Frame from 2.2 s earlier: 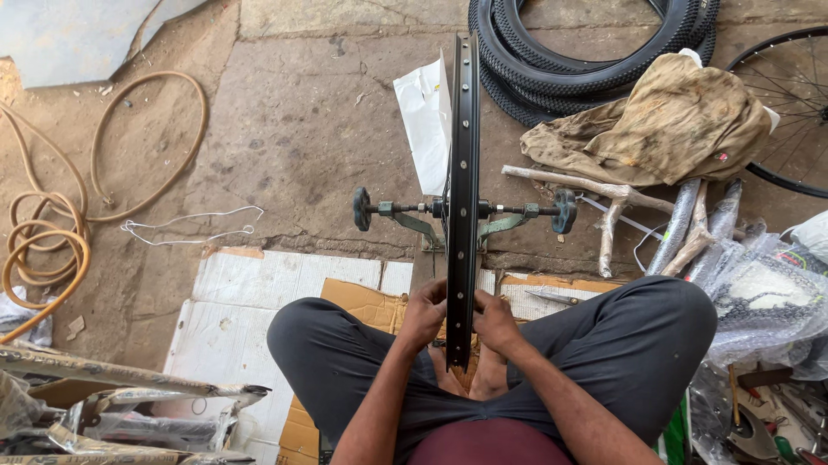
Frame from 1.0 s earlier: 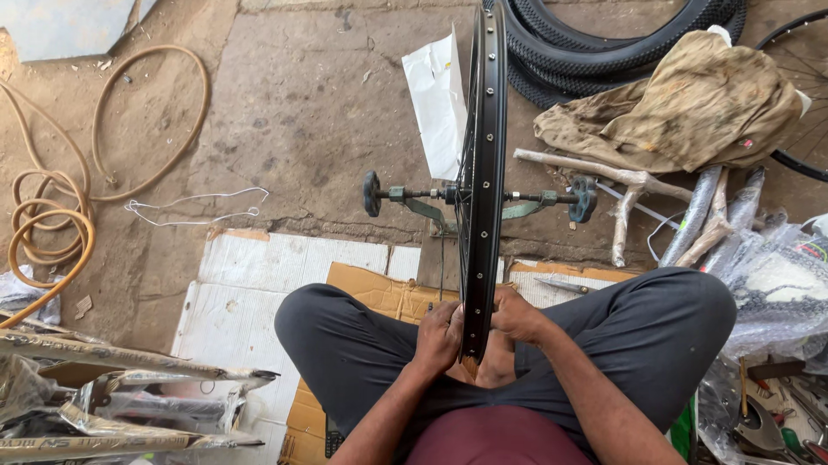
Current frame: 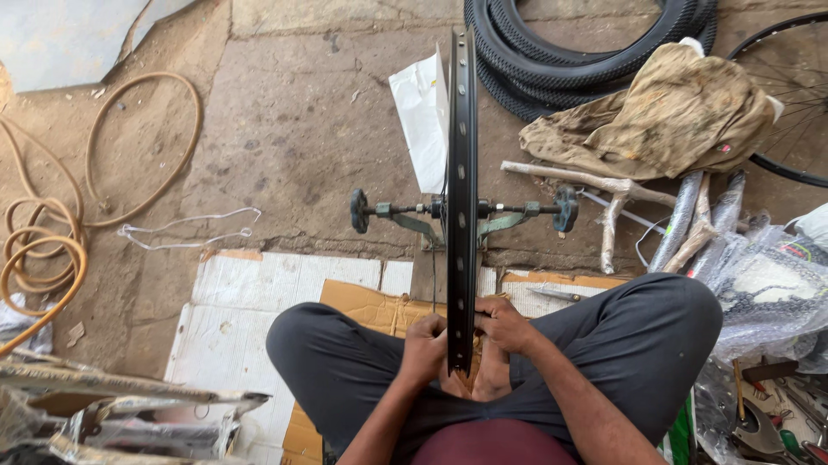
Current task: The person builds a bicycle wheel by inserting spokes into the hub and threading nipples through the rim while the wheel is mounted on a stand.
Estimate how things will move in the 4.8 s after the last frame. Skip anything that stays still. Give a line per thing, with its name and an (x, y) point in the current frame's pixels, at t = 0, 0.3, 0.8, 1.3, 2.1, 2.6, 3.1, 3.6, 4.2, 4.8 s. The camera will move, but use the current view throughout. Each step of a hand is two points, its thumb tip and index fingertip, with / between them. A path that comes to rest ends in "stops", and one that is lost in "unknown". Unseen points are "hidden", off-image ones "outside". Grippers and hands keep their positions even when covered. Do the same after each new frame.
left hand: (456, 325)/(444, 339) (432, 330)/(438, 332) (452, 338)/(461, 328) (457, 323)/(452, 316) (449, 290)/(445, 272) (454, 276)/(451, 261) (458, 277)/(447, 258) (459, 284)/(440, 267) (446, 310)/(454, 311) (453, 313)/(447, 317)
right hand: (467, 322)/(460, 322) (472, 312)/(462, 309) (462, 320)/(458, 315) (463, 339)/(465, 330) (456, 331)/(459, 335) (458, 339)/(459, 340) (465, 317)/(461, 316) (459, 314)/(457, 313) (448, 321)/(456, 319) (461, 318)/(459, 318)

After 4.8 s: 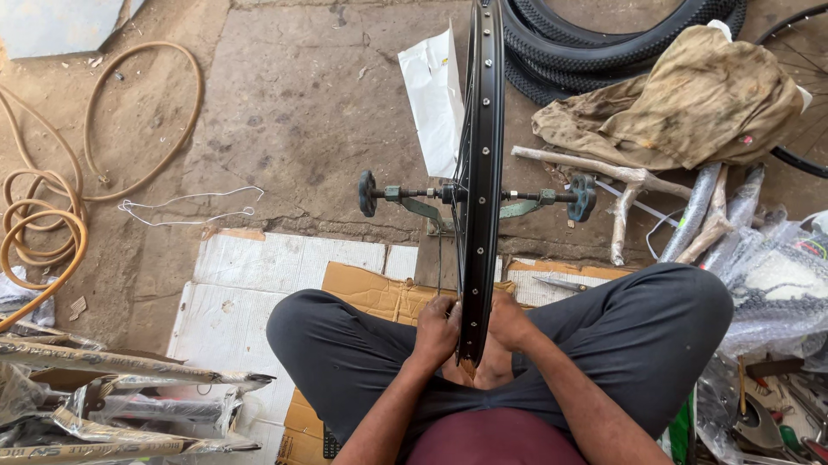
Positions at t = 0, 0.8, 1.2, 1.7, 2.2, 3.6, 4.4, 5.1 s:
black spoked bicycle wheel: (480, 189) (480, 188) (478, 188) (493, 182) (478, 221) (487, 215) stops
small round metal spoke wrench: hidden hidden hidden hidden (501, 281) (512, 268) (512, 279) (513, 319)
left hand: (462, 303)/(456, 306) (462, 307)/(459, 314) (472, 317)/(456, 317) (460, 281)/(444, 283) (452, 135)/(443, 126) (470, 223)/(457, 212) stops
right hand: (470, 308)/(468, 307) (473, 321)/(471, 315) (472, 324)/(471, 316) (468, 309)/(460, 306) (503, 279)/(502, 267) (508, 259)/(505, 251) (515, 277)/(512, 267) (518, 320)/(511, 312)

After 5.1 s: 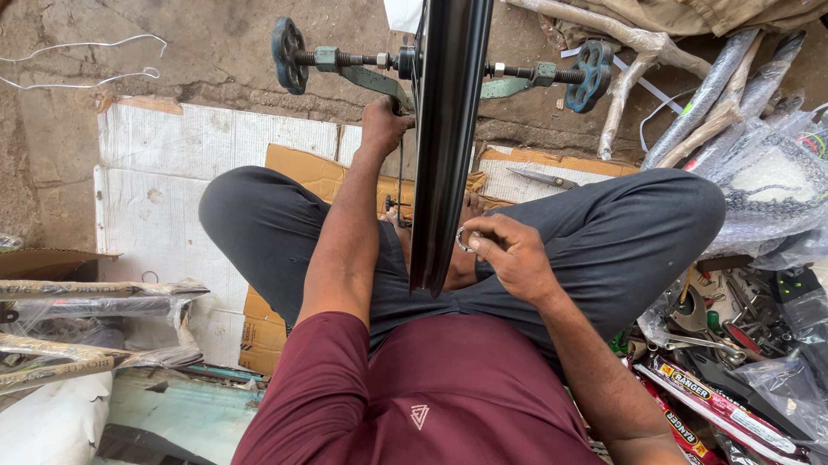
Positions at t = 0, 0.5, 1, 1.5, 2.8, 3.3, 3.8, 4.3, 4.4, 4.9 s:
black spoked bicycle wheel: (448, 103) (448, 103) (454, 106) (458, 108) (451, 104) (442, 109) (436, 135) (436, 155) (437, 147) (440, 62)
small round metal spoke wrench: (466, 239) (461, 257) hidden hidden hidden hidden (461, 202) hidden hidden hidden
left hand: (423, 113)/(410, 98) (424, 113)/(412, 97) (428, 116)/(412, 103) (430, 117)/(415, 104) (422, 115)/(409, 101) (418, 116)/(408, 102) (429, 198)/(429, 191) (419, 229)/(415, 227) (416, 229)/(412, 233) (402, 232)/(414, 249)
right hand: (471, 240)/(464, 230) (461, 259)/(450, 248) (450, 276)/(448, 268) (433, 279)/(439, 273) (431, 254)/(435, 251) (415, 314)/(425, 286) (456, 199)/(457, 181) (439, 228)/(438, 226) (446, 231)/(441, 227) (429, 259)/(433, 246)

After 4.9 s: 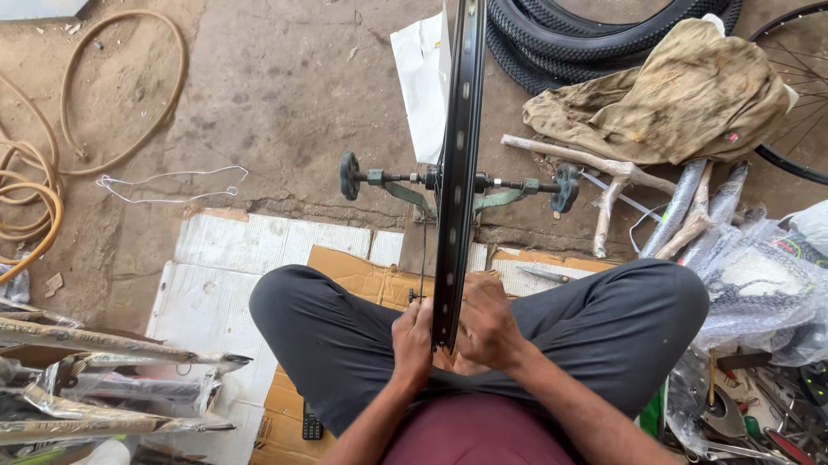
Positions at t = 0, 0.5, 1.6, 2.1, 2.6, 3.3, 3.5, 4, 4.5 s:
black spoked bicycle wheel: (458, 174) (466, 165) (466, 171) (461, 173) (460, 159) (454, 146) (455, 145) (454, 145) (455, 168)
left hand: (426, 304)/(437, 321) (447, 278)/(445, 266) (458, 248)/(451, 231) (460, 206)/(457, 204) (459, 207)/(456, 205) (456, 172)/(443, 140) (455, 169)/(444, 139) (452, 170)/(442, 140) (426, 166)/(442, 149)
right hand: (450, 318)/(453, 306) (480, 275)/(429, 254) (455, 167)/(472, 169) (484, 119)/(476, 99) (500, 87)/(494, 86) (465, 181)/(447, 155) (443, 175)/(460, 163) (455, 175)/(457, 165) (464, 181)/(457, 164)

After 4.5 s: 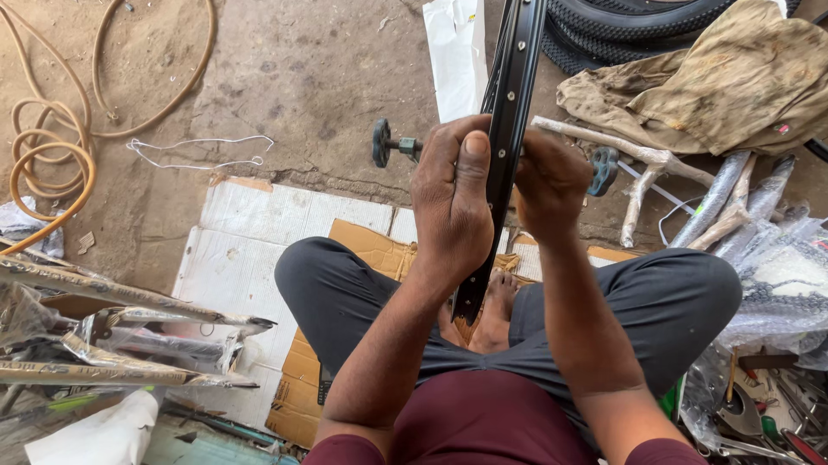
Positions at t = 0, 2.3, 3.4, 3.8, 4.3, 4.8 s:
black spoked bicycle wheel: (502, 142) hidden (495, 176) (486, 194) (470, 206) (455, 208)
small round metal spoke wrench: hidden (552, 128) (536, 210) (526, 223) (513, 241) (500, 258)
right hand: (508, 157)/(502, 138) (563, 128)/(563, 116) (535, 194)/(533, 196) (505, 230)/(499, 220) (465, 270)/(467, 260) (482, 256)/(489, 243)

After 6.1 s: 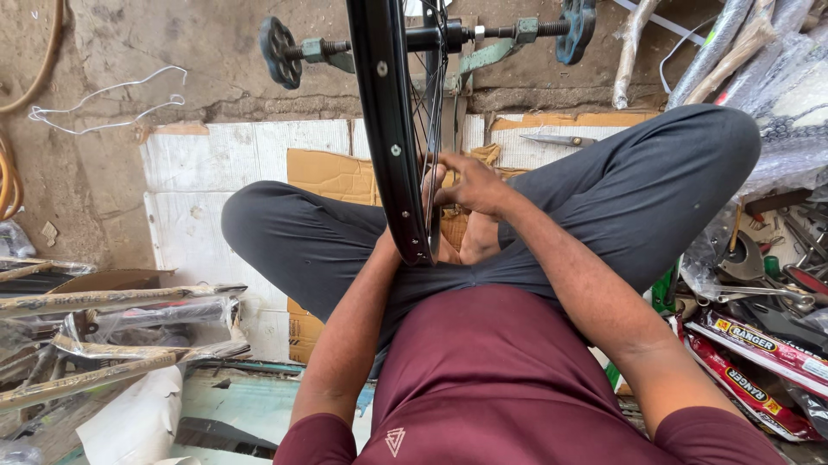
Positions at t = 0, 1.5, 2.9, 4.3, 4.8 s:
left hand: (442, 169)/(442, 165) (406, 183)/(415, 179) (422, 186)/(422, 169) (432, 196)/(431, 184) (415, 184)/(419, 179)
right hand: (430, 205)/(426, 157) (433, 181)/(433, 183) (435, 181)/(442, 153) (425, 196)/(424, 176) (430, 180)/(437, 144)

